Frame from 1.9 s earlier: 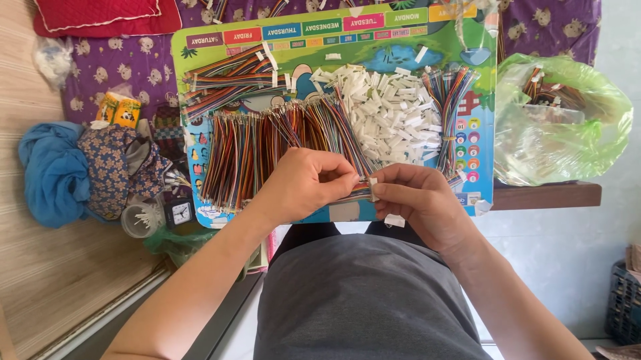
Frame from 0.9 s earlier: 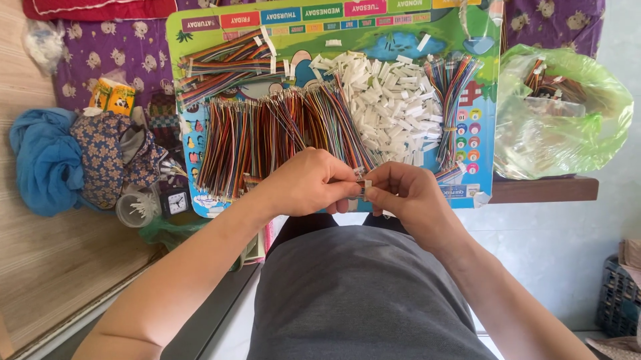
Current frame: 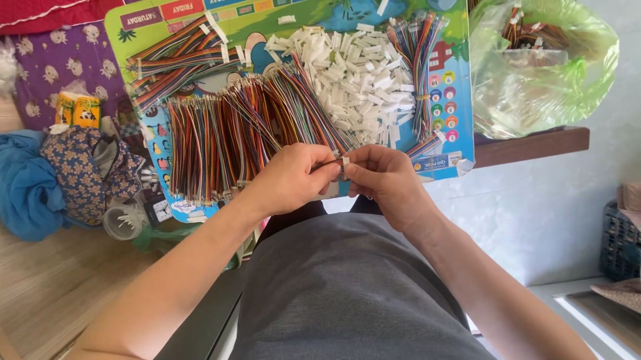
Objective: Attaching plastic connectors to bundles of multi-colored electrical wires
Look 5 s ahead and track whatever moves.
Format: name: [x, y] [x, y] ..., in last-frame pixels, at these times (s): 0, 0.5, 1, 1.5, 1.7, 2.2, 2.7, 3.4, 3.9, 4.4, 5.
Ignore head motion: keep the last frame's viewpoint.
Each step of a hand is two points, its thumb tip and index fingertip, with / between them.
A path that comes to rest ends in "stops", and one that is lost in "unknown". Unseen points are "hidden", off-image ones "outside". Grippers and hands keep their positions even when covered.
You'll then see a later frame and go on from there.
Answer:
multicolored wire bundle with white connector: [327, 165] [322, 158] [316, 157] [230, 84] [198, 39] [178, 59] stops
multicolored wire bundle: hidden hidden hidden hidden hidden [312, 105] [315, 106] [305, 109] [303, 100] [300, 133] [302, 138]
handful of white plastic connectors: hidden hidden hidden hidden hidden [361, 84] [385, 89] [363, 165] [348, 186] [356, 204] [362, 214]
left hand: [338, 169]/[333, 185] [334, 162]/[329, 176] [326, 164]/[323, 178] [235, 98]/[239, 96] [205, 46]/[212, 50] [335, 164]/[333, 146] [351, 156]/[340, 152] [326, 153]/[322, 133] [330, 143]/[333, 138] [294, 112]/[309, 114] [268, 82]/[283, 79]
right hand: [343, 167]/[344, 163] [343, 156]/[340, 151] [347, 156]/[343, 154] [361, 128]/[360, 122] [343, 90]/[346, 65] [331, 94]/[336, 94] [401, 45]/[376, 70] [339, 135]/[337, 159] [318, 169]/[333, 192] [318, 182]/[342, 214] [328, 195]/[352, 226]

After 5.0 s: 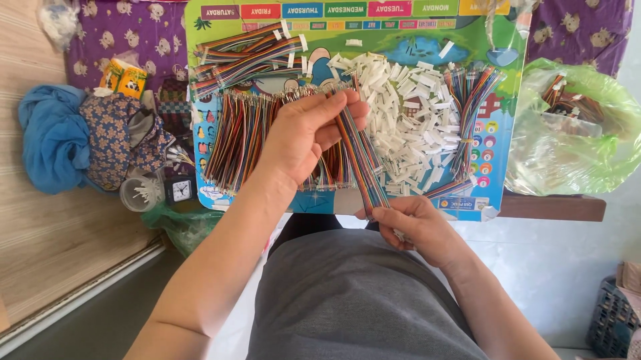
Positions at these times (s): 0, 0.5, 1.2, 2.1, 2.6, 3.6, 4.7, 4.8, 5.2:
multicolored wire bundle: [358, 152] [375, 194] [374, 193] [352, 178] [361, 183] [331, 204] stops
handful of white plastic connectors: [401, 235] hidden hidden [424, 171] [422, 187] [435, 200] [432, 193] stops
left hand: [344, 96]/[356, 95] [409, 166]/[398, 184] [414, 164]/[401, 181] [388, 156]/[395, 157] [390, 191]/[394, 190] [388, 203]/[383, 206] [377, 198]/[377, 202] stops
right hand: [371, 210]/[388, 244] [403, 152]/[395, 147] [383, 145]/[382, 143] [426, 150]/[395, 131] [397, 175]/[387, 156] [406, 190]/[397, 177] [397, 194]/[389, 180] [395, 195]/[388, 180] [394, 198]/[386, 185]

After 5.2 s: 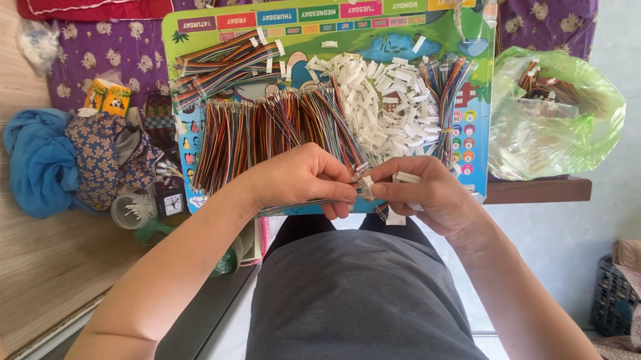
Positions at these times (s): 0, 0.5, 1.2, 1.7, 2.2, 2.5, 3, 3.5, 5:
multicolored wire bundle: [312, 203] [321, 200] [336, 184] [333, 183] [320, 193] [330, 185] [332, 185] [323, 189] [287, 167]
handful of white plastic connectors: [409, 188] [405, 188] [403, 181] [389, 181] [399, 182] [396, 182] [384, 183] [384, 186] [392, 192]
white plastic connector: [368, 185] [367, 184] [365, 181] [355, 180] [362, 178] [359, 178] [352, 182] [355, 188] [361, 166]
left hand: [355, 198]/[356, 202] [355, 193]/[354, 200] [355, 192]/[351, 203] [348, 186]/[351, 200] [345, 175]/[348, 191] [350, 180]/[351, 195] [348, 191]/[346, 205] [346, 190]/[346, 203] [343, 168]/[339, 172]
right hand: [376, 194]/[367, 183] [373, 191]/[367, 180] [373, 187]/[366, 179] [358, 185]/[358, 178] [369, 183]/[366, 174] [365, 185]/[362, 177] [357, 189]/[355, 181] [360, 194]/[357, 188] [366, 168]/[362, 168]

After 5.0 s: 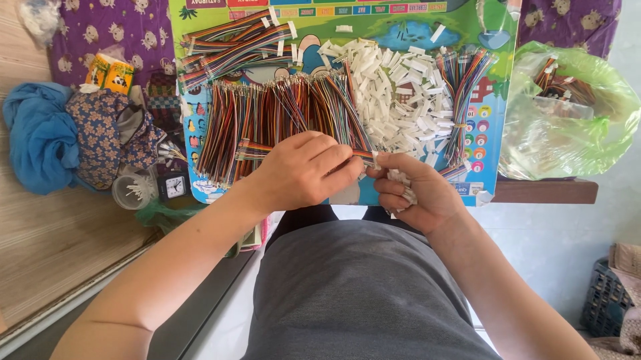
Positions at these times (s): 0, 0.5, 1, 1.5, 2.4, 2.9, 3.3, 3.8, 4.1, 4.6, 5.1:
multicolored wire bundle: [301, 156] [312, 130] [312, 147] [313, 164] [313, 170] [234, 37] [224, 23] [224, 23] [224, 23] [224, 23] hidden
multicolored wire bundle: hidden hidden hidden hidden hidden hidden [353, 117] [357, 114] [362, 108] [352, 112] [362, 149]
handful of white plastic connectors: [403, 186] [404, 187] [405, 175] [399, 173] [393, 168] hidden hidden hidden hidden hidden hidden
white plastic connector: [376, 159] [373, 155] [375, 163] [371, 168] [366, 164] [280, 19] [268, 10] [268, 10] [268, 10] [268, 10] hidden
left hand: [356, 160]/[351, 164] [355, 154]/[342, 158] [366, 165]/[363, 134] [357, 172]/[354, 176] [352, 172]/[350, 174] [273, 45]/[278, 37] [341, 132]/[346, 127] [368, 139]/[366, 151] [377, 133]/[385, 127] [395, 143]/[383, 165] [349, 74]/[365, 78]
right hand: [377, 160]/[373, 160] [376, 161]/[372, 160] [375, 170]/[374, 158] [370, 172]/[369, 162] [364, 169]/[364, 162] [394, 154]/[394, 158] [363, 156]/[373, 140] [366, 167]/[372, 184] [361, 177]/[374, 199] [367, 176]/[382, 202] [372, 219]/[375, 238]

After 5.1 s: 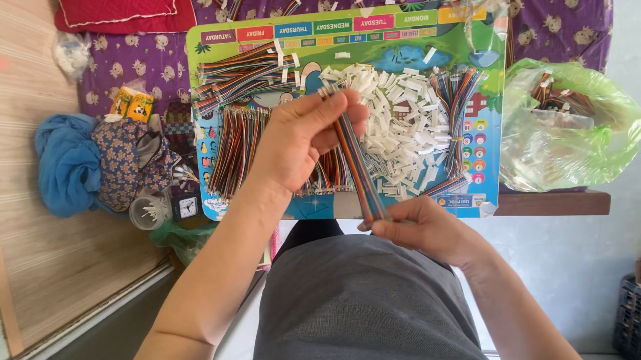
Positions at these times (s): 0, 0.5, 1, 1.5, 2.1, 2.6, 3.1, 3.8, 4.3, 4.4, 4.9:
multicolored wire bundle: [356, 160] [369, 209] [367, 174] [357, 191] [348, 192] [328, 209] [326, 208] [326, 209] [323, 210] stops
handful of white plastic connectors: hidden [422, 198] [427, 185] [412, 191] [421, 201] [425, 205] [423, 206] [422, 206] [419, 207] stops
left hand: [342, 95]/[357, 98] [402, 193]/[398, 202] [395, 170]/[395, 177] [387, 195]/[389, 201] [379, 198]/[382, 199] [376, 205]/[371, 208] [372, 205]/[369, 208] [369, 206]/[367, 209] [367, 209]/[364, 214] stops
right hand: [371, 228]/[375, 247] [410, 164]/[403, 192] [405, 149]/[395, 152] [399, 170]/[383, 151] [388, 199]/[384, 185] [391, 197]/[380, 177] [391, 196]/[378, 177] [389, 197]/[378, 178] [388, 201]/[377, 182] [385, 202]/[375, 184] [383, 204]/[374, 183]

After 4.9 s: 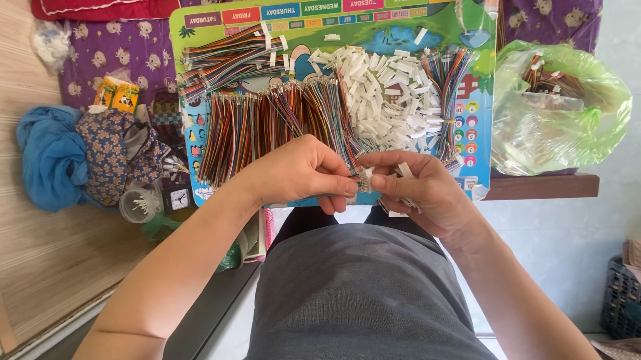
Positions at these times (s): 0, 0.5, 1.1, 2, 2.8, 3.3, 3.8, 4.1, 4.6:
multicolored wire bundle: [312, 195] [322, 189] [336, 165] [336, 179] [334, 169] [329, 168] [293, 150] [232, 42] [225, 41]
handful of white plastic connectors: [408, 189] [404, 185] [403, 177] [395, 180] [392, 179] [391, 179] [390, 160] hidden hidden
white plastic connector: [367, 178] [366, 180] [367, 162] [360, 177] [359, 166] [358, 167] [327, 139] [265, 30] [263, 28]
left hand: [355, 193]/[353, 198] [353, 194]/[351, 199] [360, 175]/[364, 188] [350, 183]/[349, 202] [343, 175]/[341, 187] [342, 176]/[338, 185] [311, 151]/[313, 161] [260, 66]/[256, 47] [331, 169]/[324, 168]
right hand: [374, 186]/[365, 165] [368, 186]/[362, 176] [371, 168]/[368, 165] [361, 183]/[360, 178] [359, 171]/[358, 168] [359, 172]/[357, 169] [360, 161]/[357, 155] [354, 161]/[355, 171] [341, 168]/[348, 177]

